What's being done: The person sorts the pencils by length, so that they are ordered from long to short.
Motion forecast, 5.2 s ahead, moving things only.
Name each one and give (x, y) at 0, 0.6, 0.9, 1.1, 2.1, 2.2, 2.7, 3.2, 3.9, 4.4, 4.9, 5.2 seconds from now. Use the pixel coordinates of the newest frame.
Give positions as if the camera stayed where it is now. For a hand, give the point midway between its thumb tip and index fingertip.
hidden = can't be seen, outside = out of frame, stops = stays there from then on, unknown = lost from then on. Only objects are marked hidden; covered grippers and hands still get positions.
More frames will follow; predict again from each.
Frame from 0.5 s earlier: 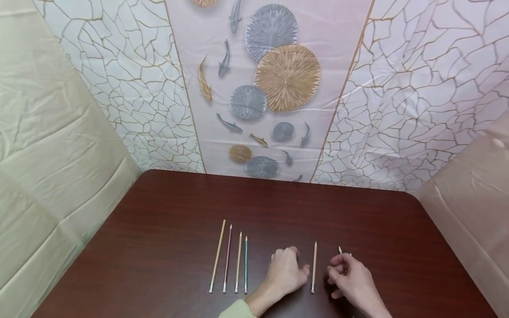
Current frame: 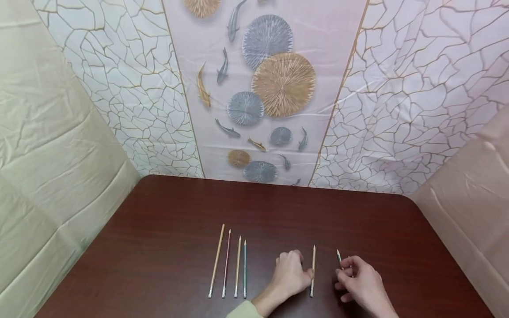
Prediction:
medium yellow pencil: (313, 269) (313, 269) (313, 269) (313, 269) (313, 269) (313, 269) (313, 268) (313, 266) (312, 268) (306, 268) (296, 266) (290, 265)
short green pencil: (342, 268) (342, 268) (342, 268) (342, 268) (344, 269) (344, 269) (342, 269) (342, 268) (343, 268) (330, 268) (320, 267) (312, 266)
left hand: (312, 265) (316, 266) (318, 266) (319, 266) (319, 263) (319, 263) (317, 264) (316, 267) (314, 261) (309, 260) (299, 257) (294, 256)
right hand: (342, 267) (349, 264) (350, 262) (351, 260) (348, 260) (347, 260) (344, 258) (342, 258) (343, 257) (332, 257) (322, 257) (315, 255)

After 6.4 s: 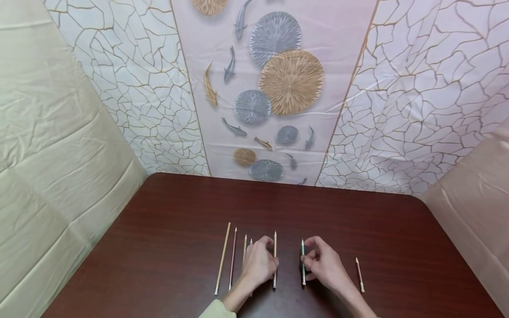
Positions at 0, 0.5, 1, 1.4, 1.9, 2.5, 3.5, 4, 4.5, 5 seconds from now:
medium yellow pencil: (275, 260) (267, 262) (263, 266) (262, 267) stops
short green pencil: (303, 262) (296, 262) (289, 264) (283, 267) (281, 271) (277, 273) (271, 274) stops
left hand: (280, 251) (272, 253) (269, 257) (267, 260) (266, 262) stops
right hand: (306, 251) (299, 252) (292, 254) (286, 256) (285, 260) (281, 262) (273, 263) stops

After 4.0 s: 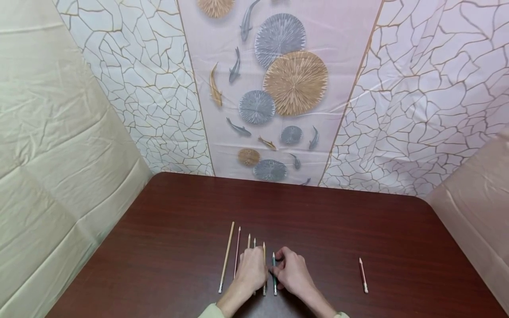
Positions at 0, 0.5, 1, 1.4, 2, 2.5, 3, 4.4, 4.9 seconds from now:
left hand: (269, 264) (268, 264) (269, 264) (271, 262) (278, 263) (278, 261) (273, 262) (254, 262) (254, 264)
right hand: (276, 263) (276, 263) (277, 262) (277, 262) (280, 265) (299, 266) (320, 264) (372, 262) (369, 262)

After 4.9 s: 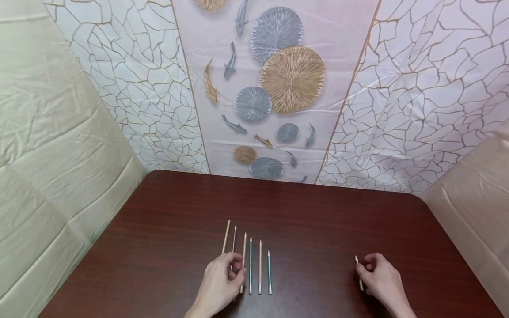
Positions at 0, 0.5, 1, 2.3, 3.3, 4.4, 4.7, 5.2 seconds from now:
short red pencil: (359, 273) (359, 274) (359, 273) (348, 270) (322, 267) (303, 268) (295, 270) (285, 273)
right hand: (365, 260) (360, 258) (359, 260) (349, 260) (325, 256) (305, 258) (297, 260) (287, 264)

